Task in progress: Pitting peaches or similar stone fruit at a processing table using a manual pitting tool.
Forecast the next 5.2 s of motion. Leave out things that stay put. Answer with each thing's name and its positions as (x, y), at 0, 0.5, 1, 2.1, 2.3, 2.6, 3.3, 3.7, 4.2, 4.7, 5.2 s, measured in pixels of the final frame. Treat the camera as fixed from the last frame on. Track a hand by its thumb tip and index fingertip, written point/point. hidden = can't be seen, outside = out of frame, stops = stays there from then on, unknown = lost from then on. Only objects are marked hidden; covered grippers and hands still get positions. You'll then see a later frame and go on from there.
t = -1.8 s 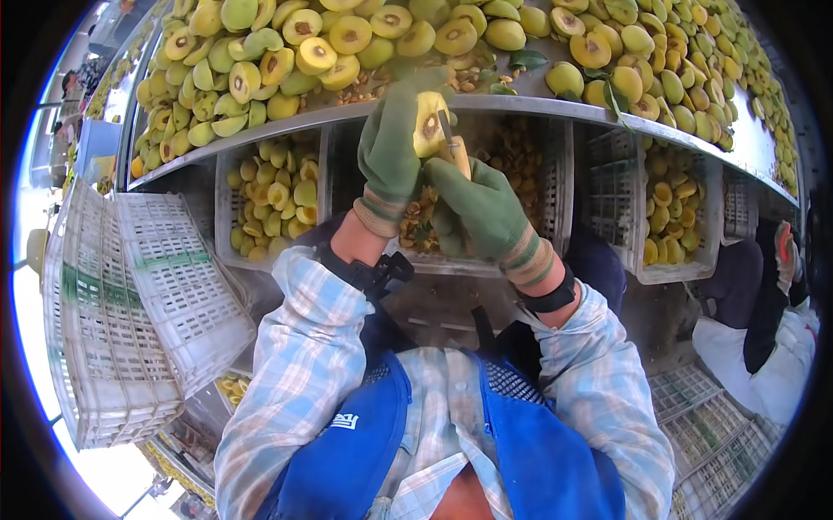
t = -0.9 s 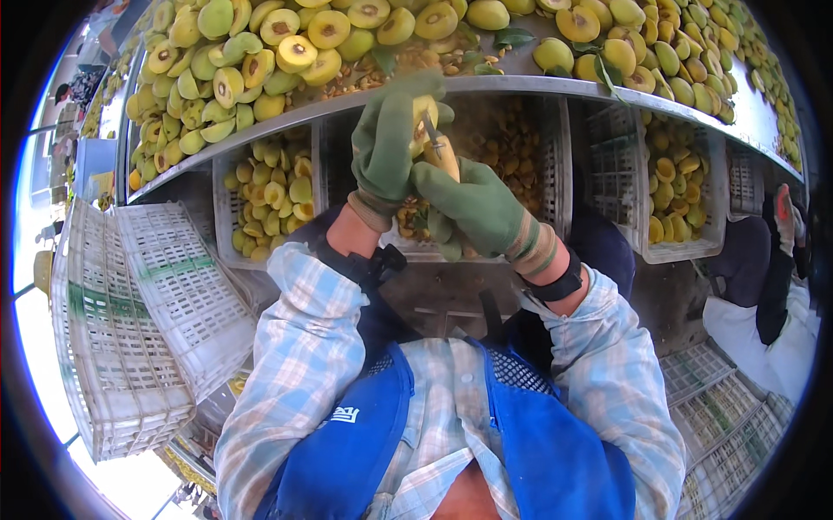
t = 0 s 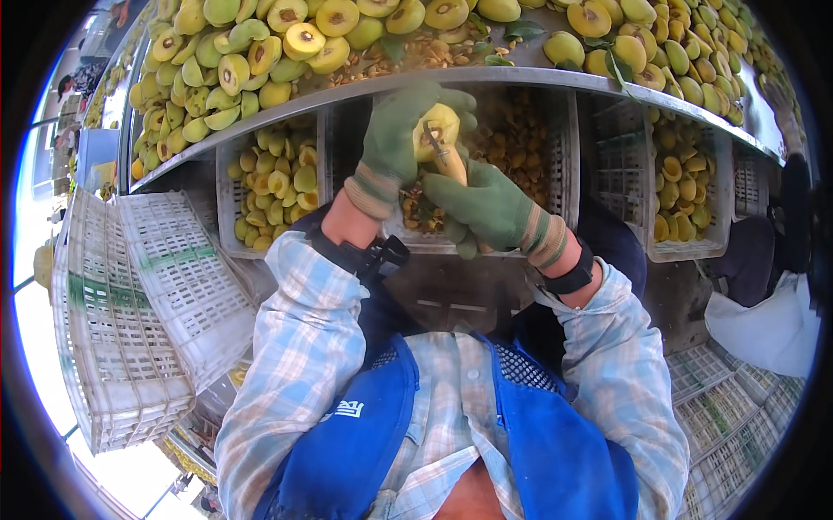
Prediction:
wooden-handled pitting tool: (449, 159) (452, 159) (455, 154) (456, 173) (469, 160) (463, 130) (468, 123) (466, 110) (455, 123) (440, 138) (447, 133)
yellow peach half: (436, 131) (436, 132) (454, 126) (386, 105) (307, 144) hidden hidden hidden hidden hidden hidden
yellow peach half: (303, 40) (303, 40) (303, 40) (303, 40) (303, 40) (303, 40) (321, 47) (439, 82) (423, 91) (409, 107) (414, 105)
left hand: (418, 81)/(454, 89) (423, 91)/(463, 95) (436, 87)/(472, 96) (335, 71)/(389, 72) (288, 113)/(312, 118) (309, 66)/(288, 34) (333, 63)/(306, 14) (427, 117)/(407, 17) (370, 64)/(421, 49) (369, 65)/(421, 66) (382, 63)/(433, 71)
right hand: (430, 179)/(437, 204) (435, 187)/(438, 213) (449, 169)/(427, 214) (444, 141)/(398, 167) (455, 132)/(420, 153) (445, 110)/(420, 130) (449, 133)/(429, 148) (440, 128)/(419, 129) (434, 141)/(423, 153) (423, 161)/(419, 179) (428, 154)/(419, 180)

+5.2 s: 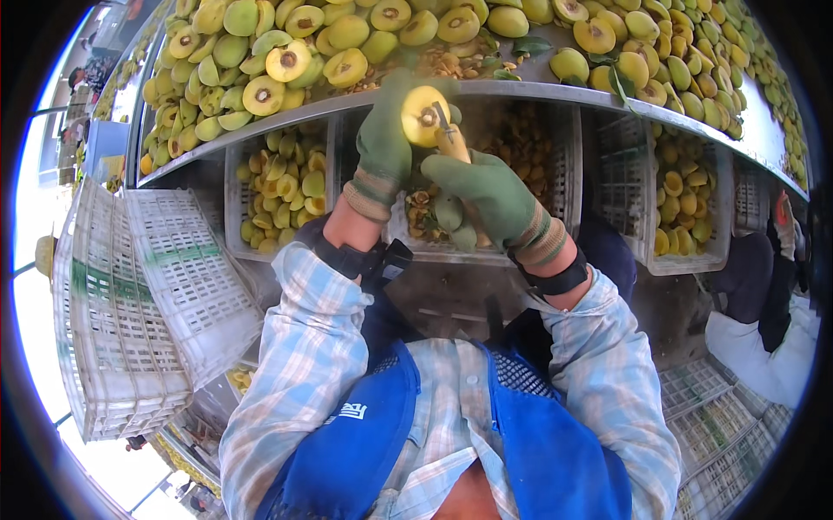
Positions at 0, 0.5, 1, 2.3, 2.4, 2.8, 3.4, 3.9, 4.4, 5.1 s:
wooden-handled pitting tool: (454, 143) (465, 133) (462, 137) (450, 170) (453, 169) (450, 169) (448, 177) (460, 157) (466, 151) (453, 169)
yellow peach half: (424, 116) (421, 108) (409, 100) (430, 139) (433, 138) (440, 137) (437, 149) (461, 133) (472, 126) (461, 130)
left hand: (394, 74)/(442, 83) (401, 75)/(446, 66) (382, 70)/(441, 78) (422, 96)/(450, 115) (424, 95)/(449, 114) (428, 99)/(460, 105) (435, 102)/(471, 120) (462, 113)/(474, 106) (437, 100)/(462, 91) (437, 90)/(457, 86)
right hand: (436, 163)/(426, 188) (463, 143)/(413, 169) (460, 149)/(416, 181) (439, 191)/(442, 164) (440, 189)/(444, 164) (434, 190)/(441, 206) (436, 203)/(433, 222) (467, 171)/(432, 205) (469, 167)/(441, 193) (434, 185)/(435, 204)

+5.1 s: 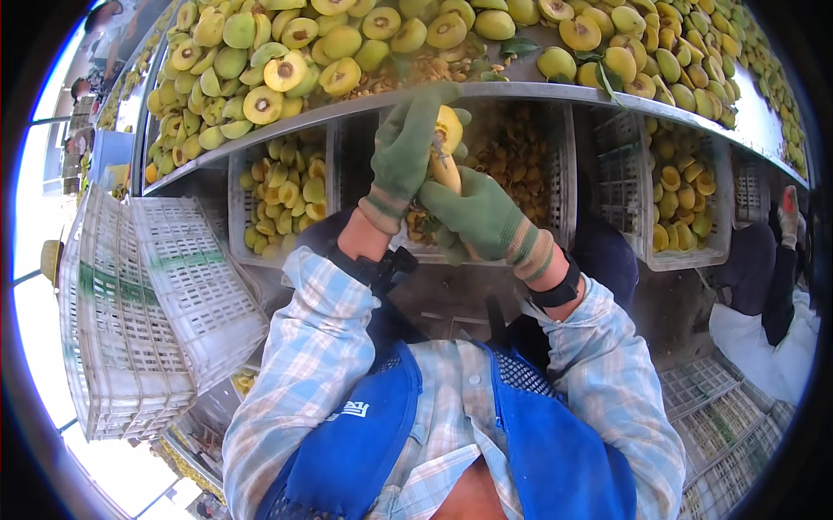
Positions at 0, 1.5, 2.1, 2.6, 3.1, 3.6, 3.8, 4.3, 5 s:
wooden-handled pitting tool: (444, 169) (465, 161) (452, 158) (483, 125) (484, 126) (449, 149) (449, 152) (447, 163) (446, 162)
yellow peach half: (446, 130) (353, 137) hidden hidden hidden hidden hidden hidden hidden
yellow-green peach half: (340, 77) (340, 77) (346, 67) (433, 115) (426, 107) (426, 121) (431, 124) (433, 129) (434, 134)
left hand: (426, 93)/(447, 90) (378, 128)/(379, 117) (359, 71)/(326, 61) (433, 139)/(427, 62) (390, 87)/(435, 73) (393, 93)/(429, 82) (400, 98)/(430, 82) (409, 111)/(431, 95) (415, 104)/(437, 102)
right hand: (425, 185)/(428, 204) (446, 161)/(426, 181) (437, 160)/(414, 183) (460, 128)/(449, 143) (451, 133)/(446, 142) (424, 168)/(427, 172) (423, 172)/(426, 180) (428, 185)/(430, 196) (425, 186)/(430, 182)

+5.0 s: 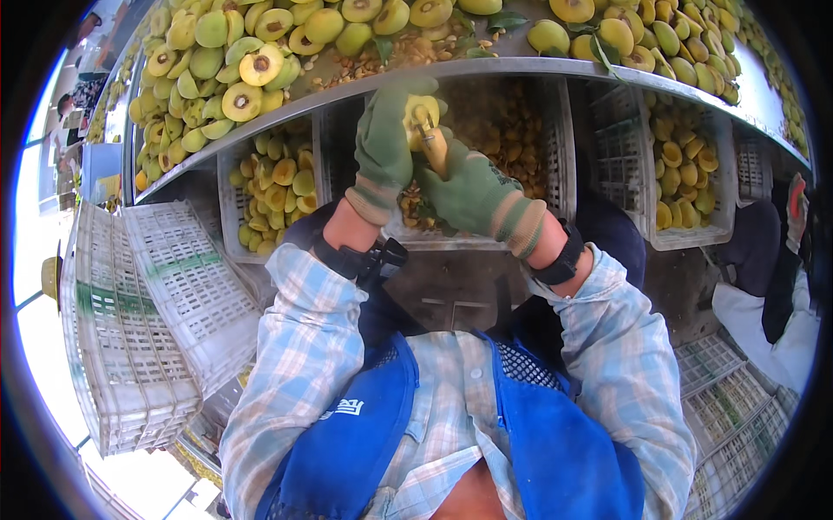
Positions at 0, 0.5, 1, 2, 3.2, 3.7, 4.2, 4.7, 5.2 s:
wooden-handled pitting tool: (435, 147) (474, 112) (443, 136) (466, 160) (458, 165) (457, 165) (455, 165) stops
yellow-green peach half: (420, 118) (428, 118) (411, 119) (434, 141) (430, 141) (433, 145) (427, 147) (425, 134) (427, 133)
left hand: (398, 89)/(423, 84) (400, 79)/(451, 91) (382, 72)/(437, 91) (445, 106)/(460, 113) (432, 110)/(459, 116) (438, 136)/(456, 120) (432, 118)/(450, 126) (409, 102)/(448, 100) (412, 108)/(441, 92)
right hand: (414, 174)/(420, 168) (452, 112)/(443, 121) (422, 158)/(425, 141) (452, 190)/(468, 177) (446, 192)/(462, 192) (450, 190)/(464, 176) (451, 192)/(467, 178) (431, 189)/(440, 169) (429, 191)/(436, 199)

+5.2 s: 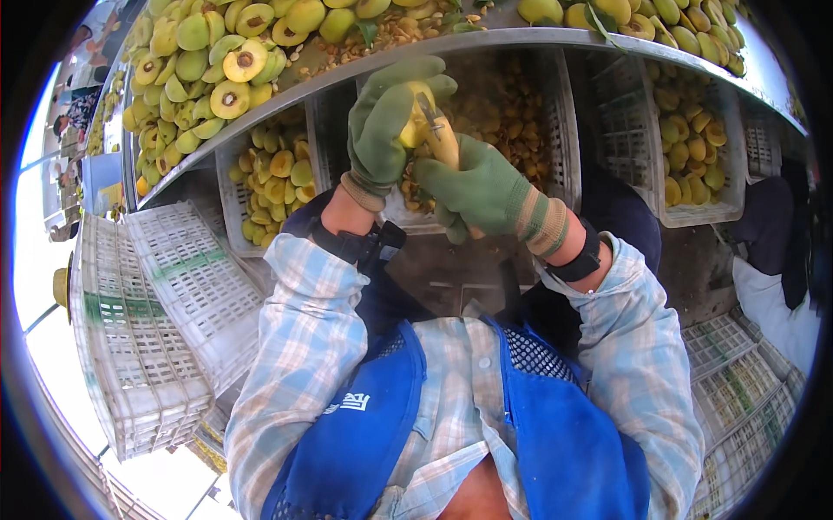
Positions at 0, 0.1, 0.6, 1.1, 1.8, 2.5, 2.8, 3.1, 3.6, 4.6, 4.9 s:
wooden-handled pitting tool: (442, 140) (442, 143) (448, 153) (445, 154) (440, 151) (437, 126) (442, 110) (424, 120) (416, 105) (425, 87) (462, 76)
yellow-green peach half: (415, 113) (415, 116) (425, 125) (420, 130) (418, 119) (436, 92) (414, 75) (369, 102) hidden hidden hidden
yellow peach half with reddish pit: (245, 60) (245, 60) (245, 60) (245, 60) (245, 60) (245, 60) (245, 60) (245, 60) (245, 60) (329, 41) (421, 77)
left hand: (396, 89)/(428, 70) (395, 91)/(428, 72) (405, 91)/(441, 81) (413, 95)/(450, 95) (398, 77)/(450, 92) (448, 101)/(448, 78) (429, 76)/(417, 63) (352, 77)/(376, 72) (253, 93)/(232, 90) (325, 32)/(320, 36) (412, 71)/(418, 49)
right hand: (421, 173)/(431, 181) (421, 175)/(432, 181) (433, 187)/(444, 184) (440, 185)/(454, 180) (424, 188)/(428, 196) (444, 140)/(422, 156) (429, 117)/(401, 132) (405, 120)/(383, 146) (396, 112)/(391, 133) (407, 96)/(393, 117) (434, 77)/(421, 89)

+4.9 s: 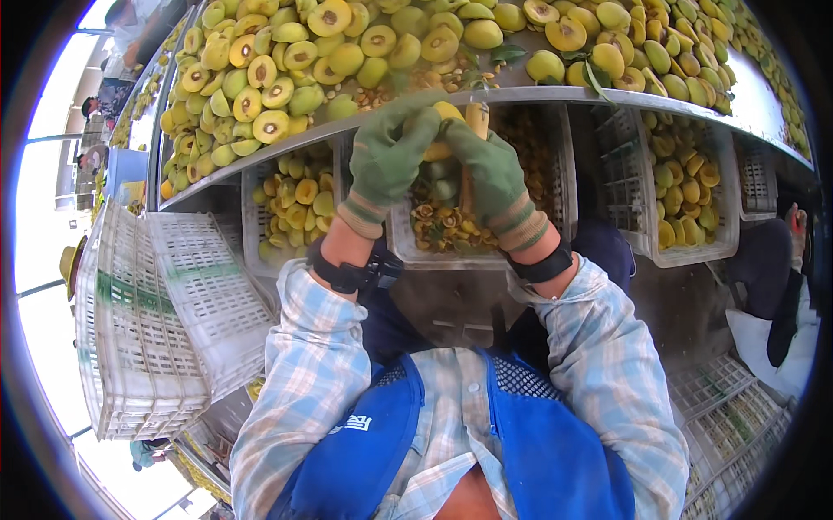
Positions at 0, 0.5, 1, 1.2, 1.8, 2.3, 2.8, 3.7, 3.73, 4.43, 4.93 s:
wooden-handled pitting tool: (476, 127) (481, 136) (453, 153) (446, 155) (443, 177) (444, 178) (450, 179) (458, 167) (457, 166) (463, 176) (464, 167)
yellow peach half with reddish pit: (442, 126) (439, 135) (418, 133) (423, 135) (425, 157) (428, 154) (439, 156) (456, 143) (455, 142) (305, 182) hidden
left hand: (435, 120)/(442, 101) (443, 139)/(450, 121) (379, 103)/(421, 92) (387, 103)/(429, 94) (413, 118)/(444, 123) (411, 118)/(446, 117) (428, 120)/(461, 125) (439, 119)/(459, 111) (439, 118)/(456, 110) (303, 151)/(299, 146) (357, 97)/(342, 85)
right hand: (453, 127)/(441, 136) (469, 134)/(449, 145) (436, 154)/(434, 174) (427, 166)/(430, 184) (425, 196)/(435, 210) (432, 192)/(428, 205) (438, 199)/(435, 225) (459, 171)/(437, 180) (458, 171)/(434, 178) (448, 150)/(419, 176) (449, 150)/(421, 177)

